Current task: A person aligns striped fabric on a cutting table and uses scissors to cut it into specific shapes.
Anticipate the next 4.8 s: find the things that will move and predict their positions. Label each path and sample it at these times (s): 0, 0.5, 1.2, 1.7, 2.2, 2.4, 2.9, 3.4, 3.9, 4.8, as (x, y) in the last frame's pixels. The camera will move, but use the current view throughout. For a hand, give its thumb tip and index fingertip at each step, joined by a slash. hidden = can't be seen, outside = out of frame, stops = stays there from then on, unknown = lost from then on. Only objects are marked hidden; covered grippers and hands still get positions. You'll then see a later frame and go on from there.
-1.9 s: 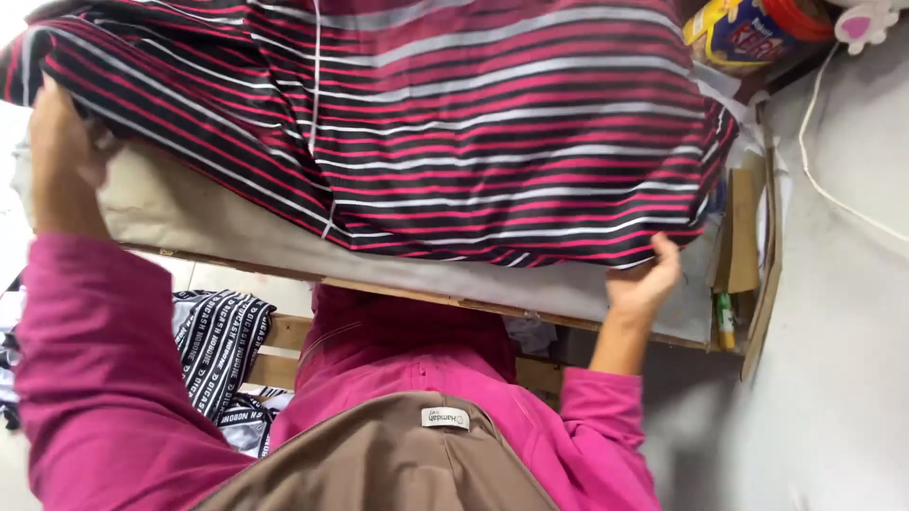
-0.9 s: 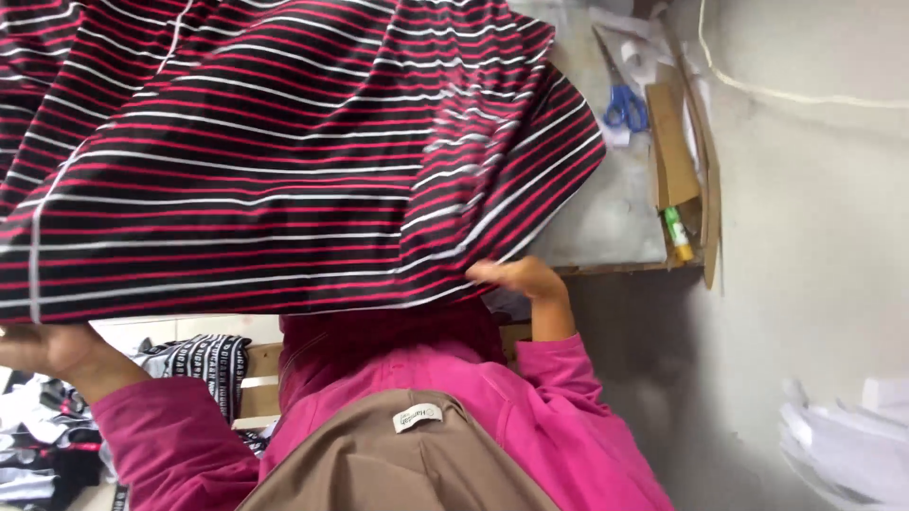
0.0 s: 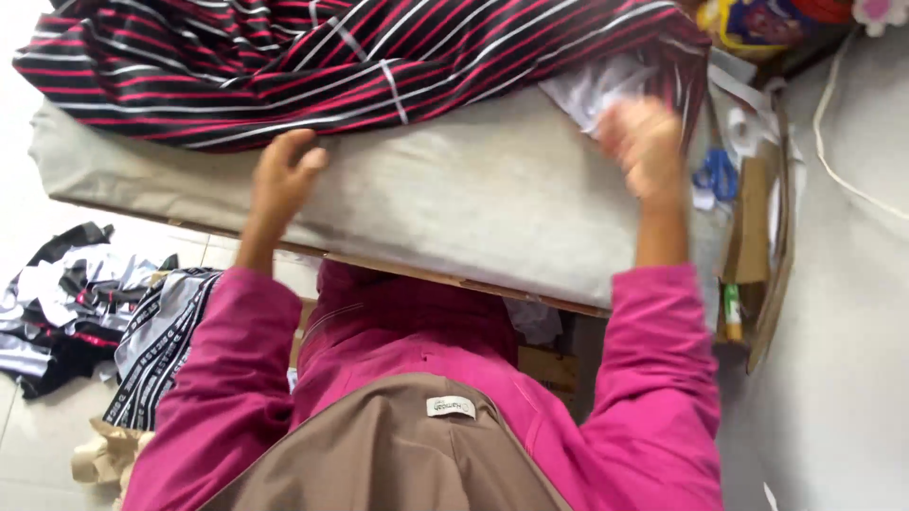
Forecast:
black, red and white striped fabric: (355, 64) (359, 59) (378, 80) (363, 79) (362, 130) (411, 122) (428, 116) (448, 82) (448, 96) (391, 104)
left hand: (320, 154)/(311, 134) (272, 136)/(270, 125) (359, 156)/(348, 124) (363, 157)/(358, 156) (318, 311)/(315, 321) (401, 279)/(406, 284) (484, 27)/(472, 7) unknown
right hand: (618, 104)/(609, 114) (524, 94)/(522, 89) (463, 130)/(460, 122) (395, 183)/(394, 193) (636, 93)/(626, 87) (746, 116)/(735, 89) (795, 193)/(762, 159) (723, 128)/(708, 106) (790, 131)/(760, 107) (626, 145)/(638, 130)

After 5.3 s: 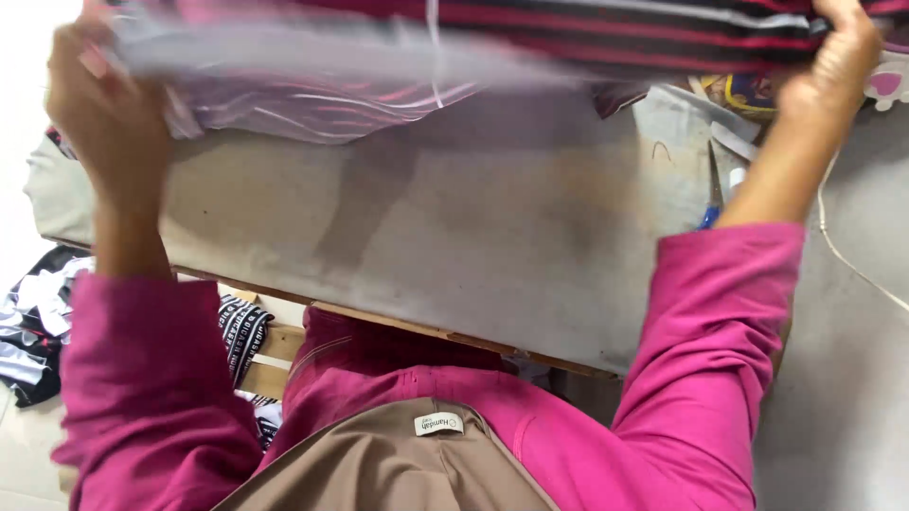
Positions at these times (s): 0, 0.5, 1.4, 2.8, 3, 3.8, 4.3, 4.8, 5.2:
black, red and white striped fabric: (426, 50) (421, 163) (420, 191) (432, 217) stops
blue-handled scissors: (713, 206) (713, 206) (713, 206) (589, 349) (492, 385) (495, 362) (496, 361) (493, 348) (494, 351)
left hand: (103, 55)/(111, 30) (314, 256)/(307, 252) (451, 259)/(450, 247) (440, 276)/(438, 244) stops

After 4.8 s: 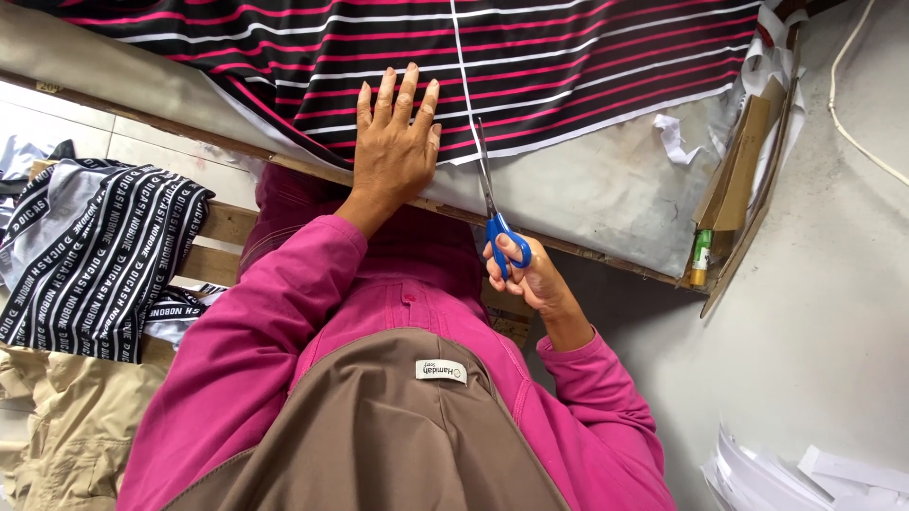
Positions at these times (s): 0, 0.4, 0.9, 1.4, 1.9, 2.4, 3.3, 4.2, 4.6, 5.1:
black, red and white striped fabric: (426, 64) (426, 64) (426, 64) (426, 64) (426, 64) (426, 64) (426, 64) (426, 64) (426, 64) (402, 14)
blue-handled scissors: (493, 217) (493, 221) (485, 197) (479, 181) (477, 165) (470, 141) (462, 116) (455, 54) (460, 61) (603, 88)
left hand: (438, 125)/(437, 83) (439, 125)/(437, 82) (438, 126)/(436, 83) (437, 126)/(435, 83) (437, 125)/(434, 83) (437, 125)/(434, 82) (436, 126)/(433, 83) (435, 125)/(433, 81) (437, 125)/(435, 80) (375, 165)/(369, 125)
right hand: (501, 238)/(487, 256) (492, 243)/(491, 258) (486, 216)/(482, 236) (484, 196)/(476, 219) (480, 182)/(473, 206) (475, 159)/(468, 187) (463, 130)/(464, 155) (457, 65)/(453, 104) (458, 81)/(459, 108) (584, 137)/(603, 117)

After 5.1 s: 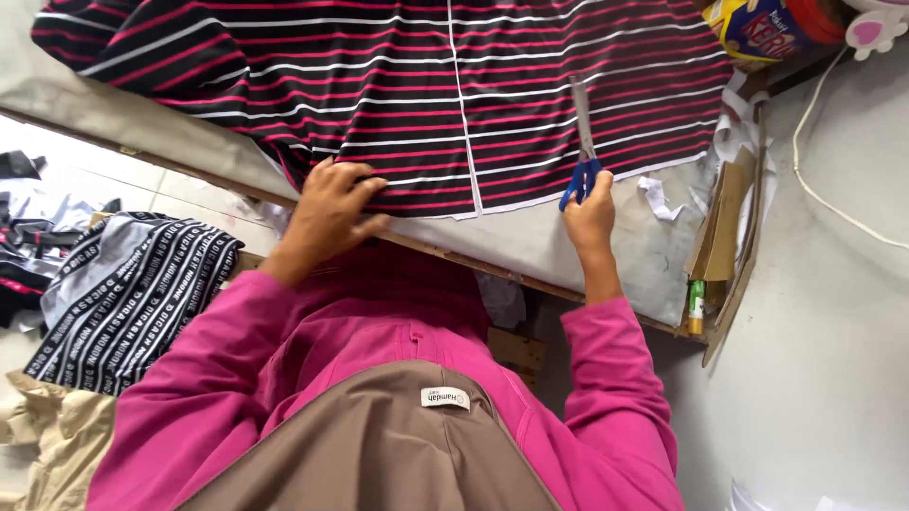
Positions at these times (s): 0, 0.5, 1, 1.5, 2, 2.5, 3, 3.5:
black, red and white striped fabric: (419, 99) (421, 110) (422, 136) (434, 137) (422, 135) (424, 150) stops
blue-handled scissors: (587, 156) (612, 195) (649, 270) (702, 249) (743, 318) (606, 302) (562, 284) (556, 258)
small white fabric scrap: (656, 197) (656, 197) (662, 233) (655, 234) (651, 354) hidden hidden hidden
left hand: (391, 217)/(388, 184) (370, 231)/(357, 232) (350, 276)/(346, 275) (403, 185)/(404, 155) (402, 177)/(399, 145) (423, 281)/(425, 273) (428, 252)/(424, 253) (430, 246)/(421, 247)
right hand: (575, 197)/(590, 181) (602, 230)/(613, 221) (625, 290)/(636, 287) (669, 248)/(686, 249) (697, 316)/(690, 326) (581, 286)/(601, 287) (548, 285)/(562, 283) (555, 264)/(558, 267)

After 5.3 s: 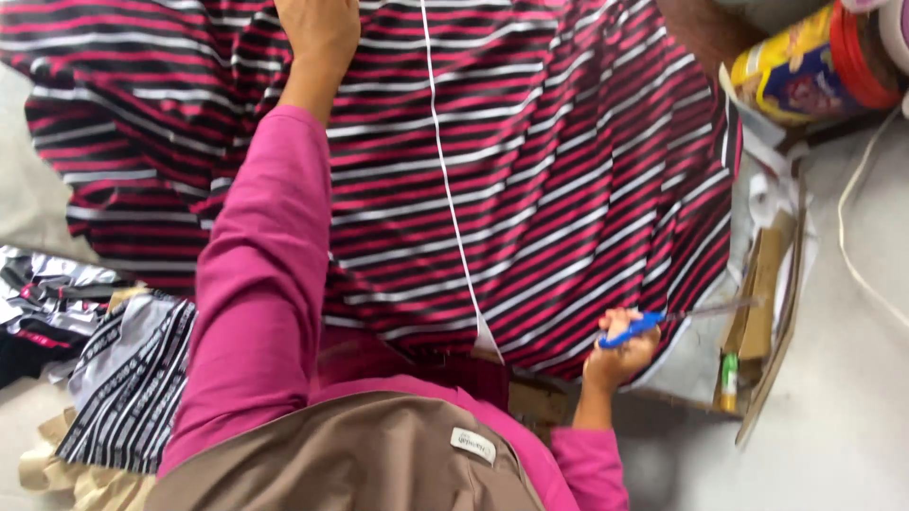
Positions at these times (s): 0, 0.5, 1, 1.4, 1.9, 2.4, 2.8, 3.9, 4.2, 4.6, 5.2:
black, red and white striped fabric: (412, 177) (409, 185) (422, 218) (433, 252) stops
blue-handled scissors: (658, 319) (649, 313) (640, 311) (607, 339) (507, 399) (504, 413) (491, 379) (483, 359) (478, 342) stops
right hand: (621, 309)/(628, 316) (617, 302)/(627, 308) (611, 306)/(623, 312) (594, 343)/(581, 345) (497, 429)/(495, 422) (505, 441)/(495, 451) (484, 402)/(482, 411) (473, 379)/(479, 391) (472, 359)/(472, 377) (468, 357)/(469, 375) (466, 352)/(469, 367)

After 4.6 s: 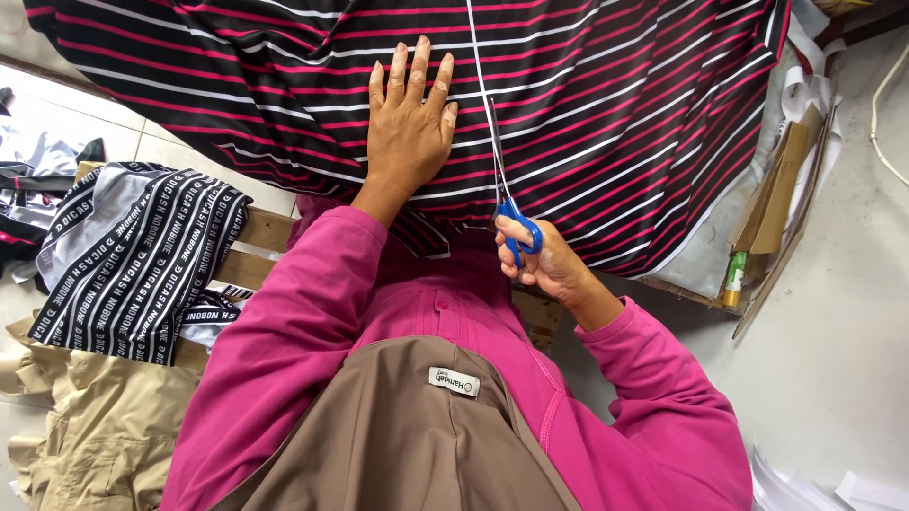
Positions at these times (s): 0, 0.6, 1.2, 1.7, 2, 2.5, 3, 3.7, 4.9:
blue-handled scissors: (507, 203) (507, 199) (502, 168) (498, 153) (496, 129) (489, 103) (487, 85) (481, 54) (480, 31)
right hand: (499, 218)/(496, 241) (496, 215)/(496, 235) (493, 183)/(490, 209) (486, 167)/(490, 192) (483, 142)/(484, 172) (476, 115)/(478, 149) (473, 97)/(475, 129) (466, 68)/(474, 98) (465, 46)/(472, 76)

